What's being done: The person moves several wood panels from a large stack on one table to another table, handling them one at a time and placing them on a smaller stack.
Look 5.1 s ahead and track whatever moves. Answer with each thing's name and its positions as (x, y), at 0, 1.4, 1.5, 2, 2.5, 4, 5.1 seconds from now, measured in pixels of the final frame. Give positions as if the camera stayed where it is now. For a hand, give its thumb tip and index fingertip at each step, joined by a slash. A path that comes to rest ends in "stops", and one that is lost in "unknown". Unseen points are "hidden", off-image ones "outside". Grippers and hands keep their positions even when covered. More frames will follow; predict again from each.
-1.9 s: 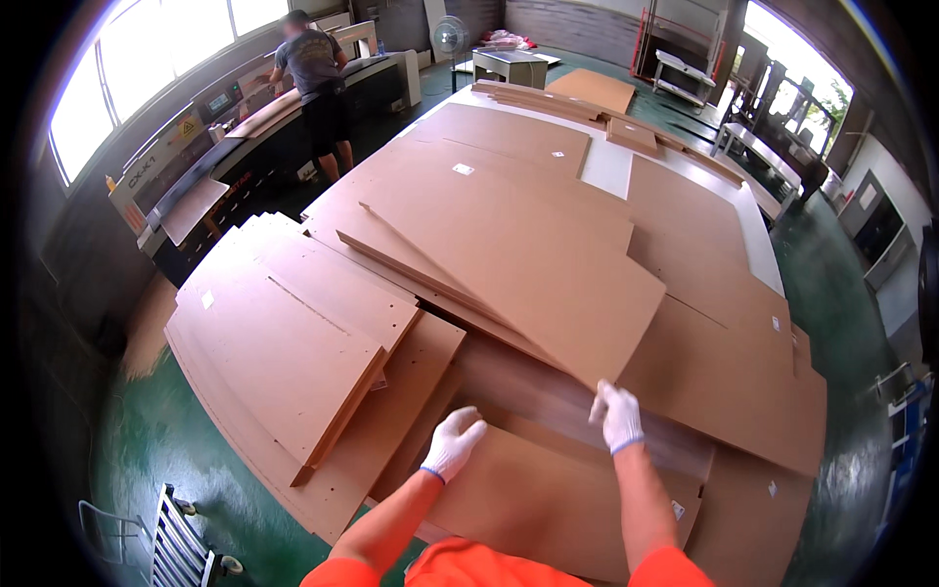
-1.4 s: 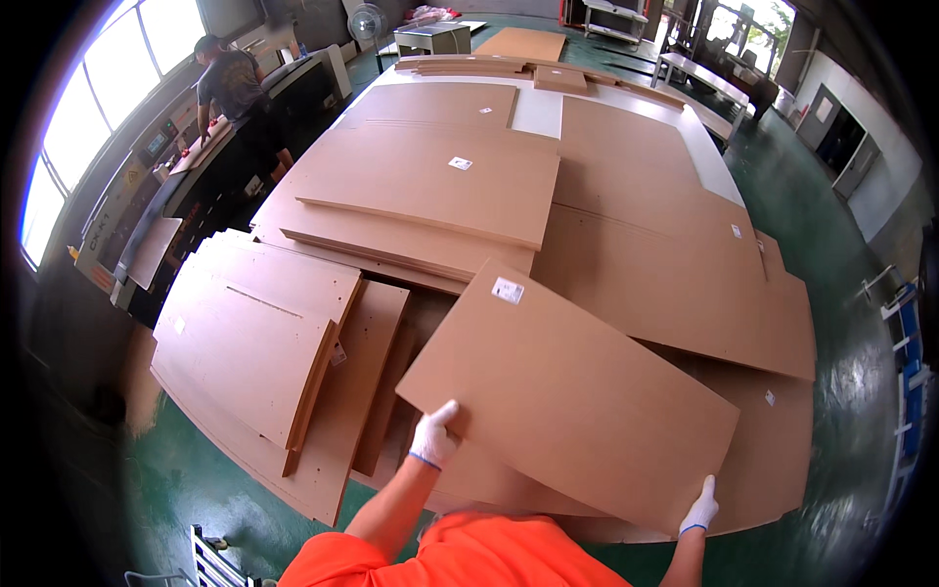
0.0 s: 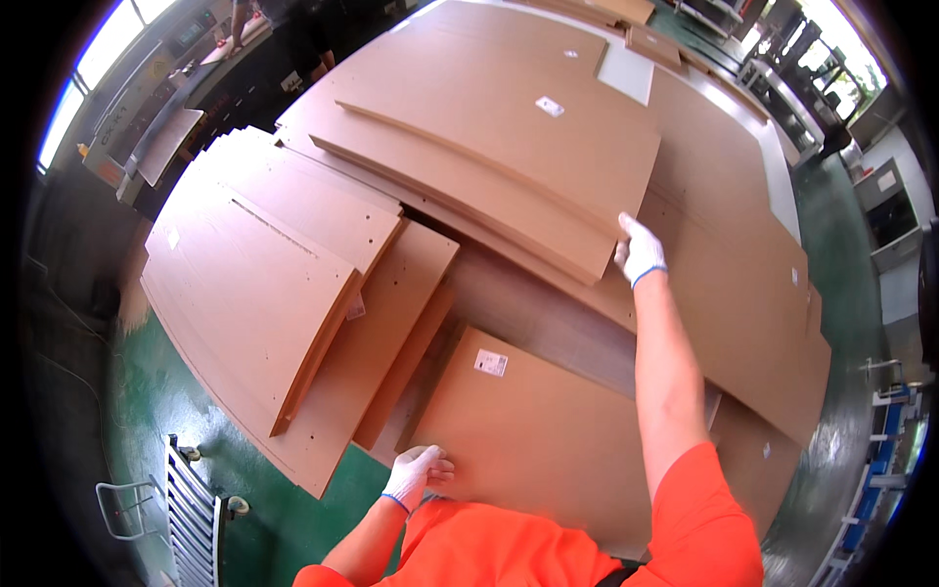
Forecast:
narrow wood panel with label: (506, 129) (609, 559) (611, 569) (591, 492) (566, 473) (542, 483) (428, 437)
long wood panel with drilled holes: hidden hidden hidden hidden hidden (403, 381) (250, 320)
left hand: (437, 447)/(442, 455) (456, 402)/(449, 396) (442, 406)/(436, 409) (363, 435)/(376, 423) (358, 465)/(369, 455) (393, 481)/(388, 451) (240, 385)/(252, 374)
right hand: (621, 214)/(620, 226) outside/(746, 561) (741, 583)/(750, 555) (730, 486)/(708, 493) (695, 464)/(686, 480) (686, 493)/(678, 491) (610, 477)/(611, 478)

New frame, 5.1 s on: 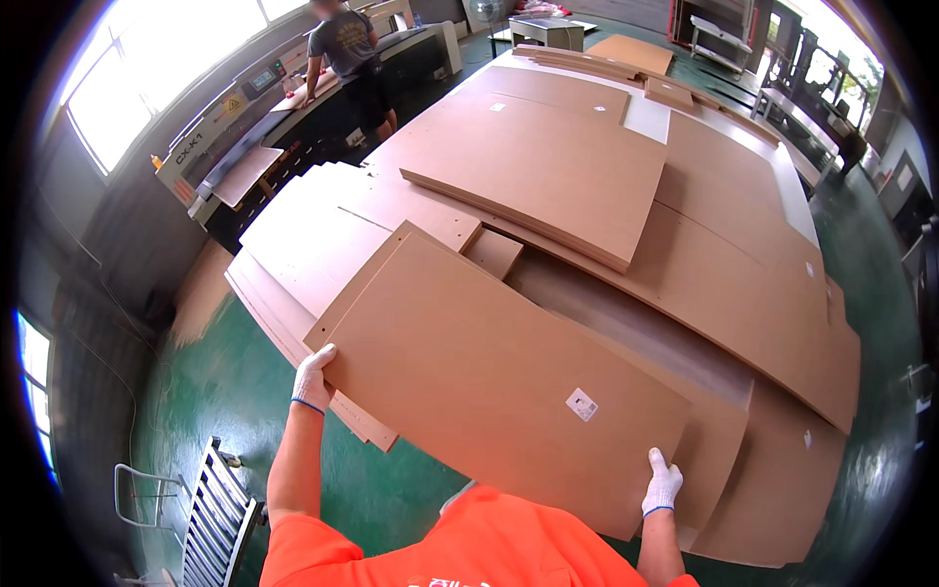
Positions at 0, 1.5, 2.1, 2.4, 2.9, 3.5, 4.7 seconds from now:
narrow wood panel with label: (499, 374) (325, 282) (449, 351) (622, 418) (644, 441) (604, 375) (604, 375)
long wood panel with drilled holes: (352, 291) (269, 220) (357, 251) stops
wide wood panel with drilled holes: (543, 169) (543, 169) (543, 169) (543, 169) (543, 169) (543, 169) (581, 206)
left hand: (330, 345)/(341, 342) (422, 393)/(444, 393) (426, 387)/(444, 376) (509, 417)/(512, 405) (521, 453)/(522, 469) (568, 346)/(567, 355) (595, 268)/(591, 271)
right hand: (654, 452)/(656, 457) (459, 305)/(470, 317) (642, 395)/(638, 393) (747, 470)/(742, 474) (738, 471)/(732, 486) (627, 308)/(655, 291) (670, 314)/(661, 327)

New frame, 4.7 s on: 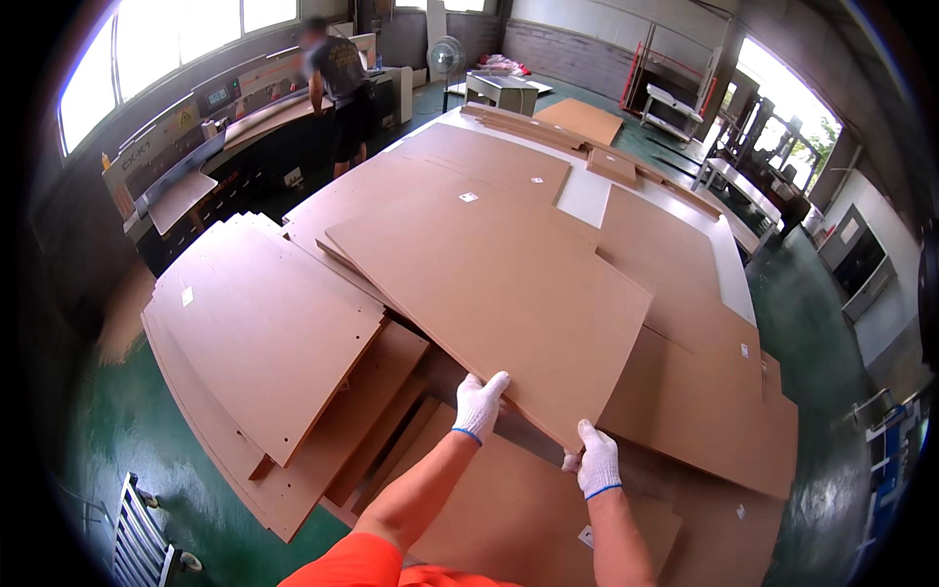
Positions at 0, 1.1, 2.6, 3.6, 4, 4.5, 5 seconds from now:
wide wood panel with drilled holes: (499, 293) (664, 406) (250, 337) (241, 335) stops
wide wood panel with label and holes: hidden (399, 239) (458, 250) (524, 323) (576, 389) (498, 391) (308, 367)
left hand: (503, 374)/(499, 375) (474, 411)/(485, 414) (171, 373)/(157, 365) (481, 363)/(483, 368) (510, 377)/(515, 374) (395, 396)/(399, 391) (198, 418)/(206, 411)
right hand: (584, 422)/(575, 434) outside/(786, 559) (522, 369)/(562, 351) (605, 454)/(598, 463) (648, 525)/(636, 511) (649, 546)/(634, 511) (421, 511)/(405, 475)

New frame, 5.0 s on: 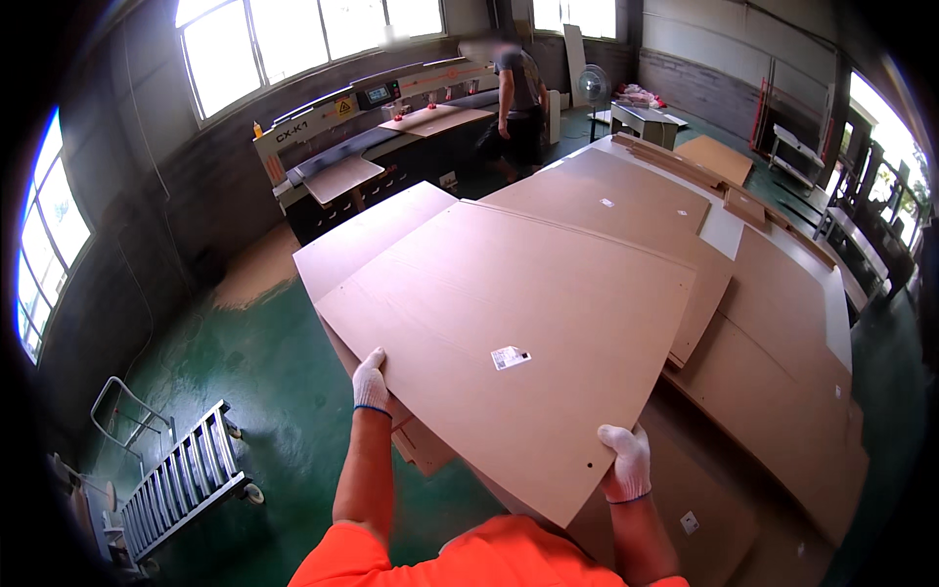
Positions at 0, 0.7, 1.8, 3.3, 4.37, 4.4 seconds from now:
wide wood panel with label and holes: (506, 323) (453, 281) (448, 288) (448, 288) hidden hidden
wide grooved wood panel: (631, 220) (631, 220) (674, 295) (495, 293) (486, 269) (486, 269)
wide wood panel with corner label: hidden hidden hidden (670, 283) (647, 270) (646, 272)
left hand: (378, 349)/(383, 346) (433, 387)/(416, 350) (627, 324)/(629, 325) (428, 425)/(403, 405) (569, 385)/(573, 376) (579, 383)/(583, 375)
right hand: (609, 427)/(598, 401) (659, 393)/(663, 394) (716, 448)/(715, 445) (569, 362)/(571, 374) (657, 368)/(674, 370) (654, 369)/(669, 371)

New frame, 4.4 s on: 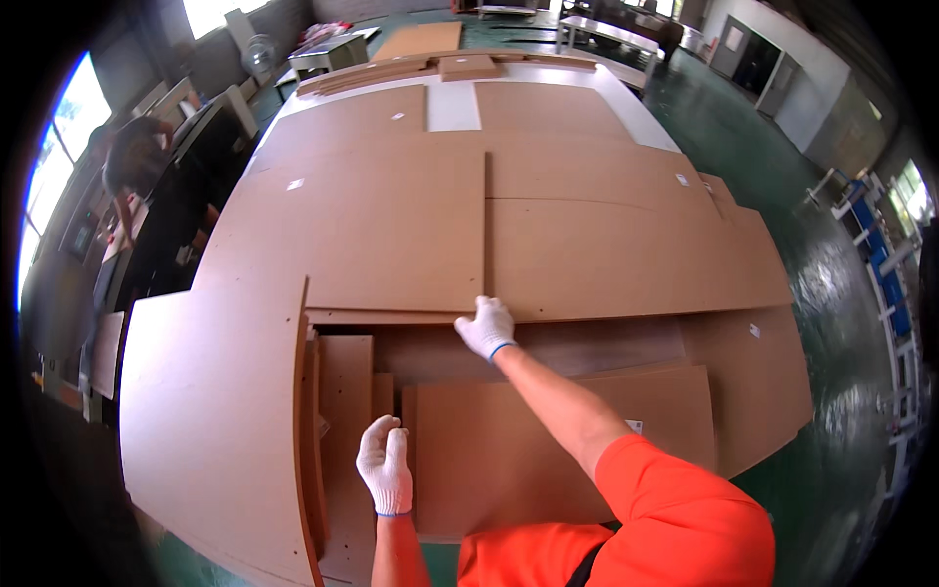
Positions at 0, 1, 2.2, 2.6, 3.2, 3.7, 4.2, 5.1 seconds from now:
wide wood panel with corner label: (374, 232) (397, 228) (421, 403) (246, 446) (195, 416) stops
left hand: (395, 433)/(392, 419) (391, 299)/(399, 297) (359, 513)/(348, 490) (356, 556)/(360, 534) (443, 520)/(451, 518) (678, 506)/(674, 513) (776, 479)/(771, 481) (809, 416)/(808, 419)
right hand: (462, 318)/(480, 304) (506, 292)/(508, 317) (632, 362)/(630, 355) (381, 416)/(388, 414) (555, 492)/(558, 491) (674, 550)/(672, 550) (785, 514)/(784, 514) (795, 508)/(796, 511)

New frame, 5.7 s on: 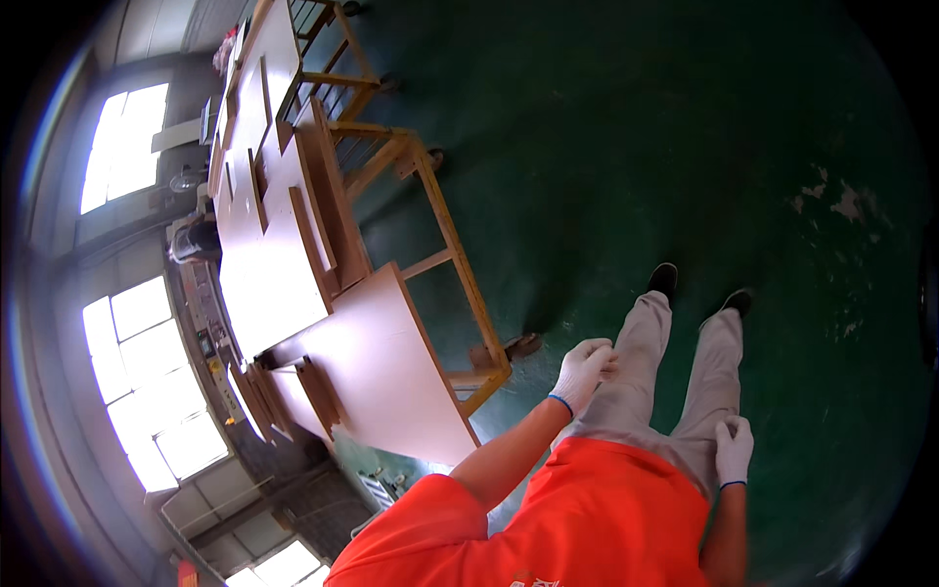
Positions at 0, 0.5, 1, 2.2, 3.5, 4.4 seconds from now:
left hand: (608, 348)/(609, 345) (652, 373)/(648, 374) (673, 366)/(666, 371) outside unknown
right hand: (726, 424)/(731, 419) (797, 398)/(799, 397) (800, 388)/(801, 386) (749, 24)/(759, 28) outside outside

